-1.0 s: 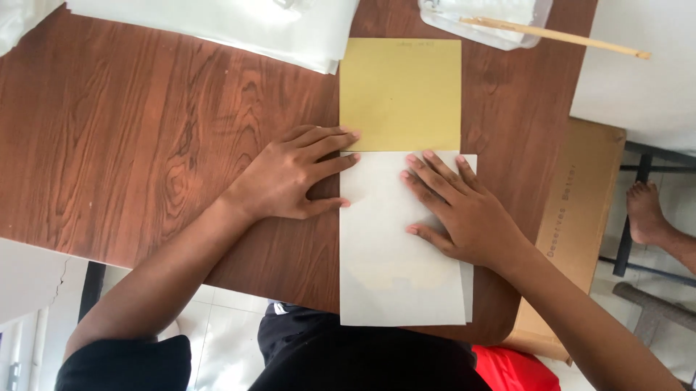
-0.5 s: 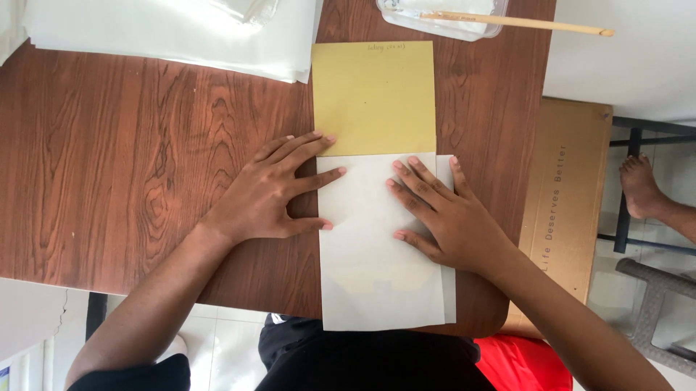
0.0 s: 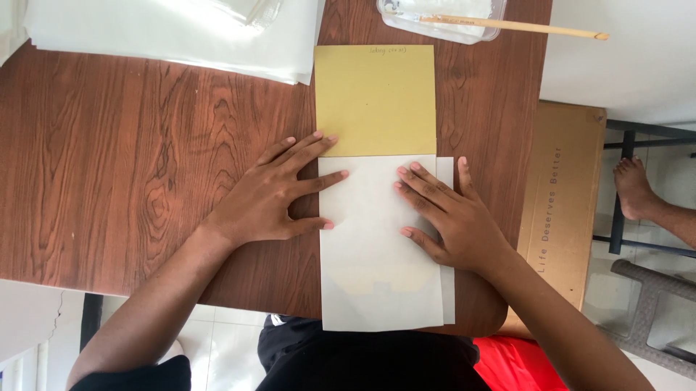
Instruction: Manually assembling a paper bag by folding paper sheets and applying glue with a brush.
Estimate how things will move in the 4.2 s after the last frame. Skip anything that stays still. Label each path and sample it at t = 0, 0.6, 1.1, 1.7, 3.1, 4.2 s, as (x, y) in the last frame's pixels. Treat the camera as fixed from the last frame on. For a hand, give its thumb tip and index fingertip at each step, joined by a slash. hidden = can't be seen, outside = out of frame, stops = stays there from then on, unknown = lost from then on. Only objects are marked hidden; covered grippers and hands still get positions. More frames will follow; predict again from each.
folded white paper sheet: (383, 243) (383, 243) (383, 243) (383, 243) (392, 234) (394, 278)
left hand: (332, 221)/(347, 176) (333, 225)/(346, 167) (337, 228)/(348, 166) (336, 216)/(351, 174) (355, 190)/(355, 146) (355, 219)/(305, 157)
right hand: (402, 227)/(397, 185) (413, 210)/(417, 171) (417, 202)/(425, 165) (429, 191)/(422, 173) (428, 153)/(440, 131) (419, 153)/(422, 131)

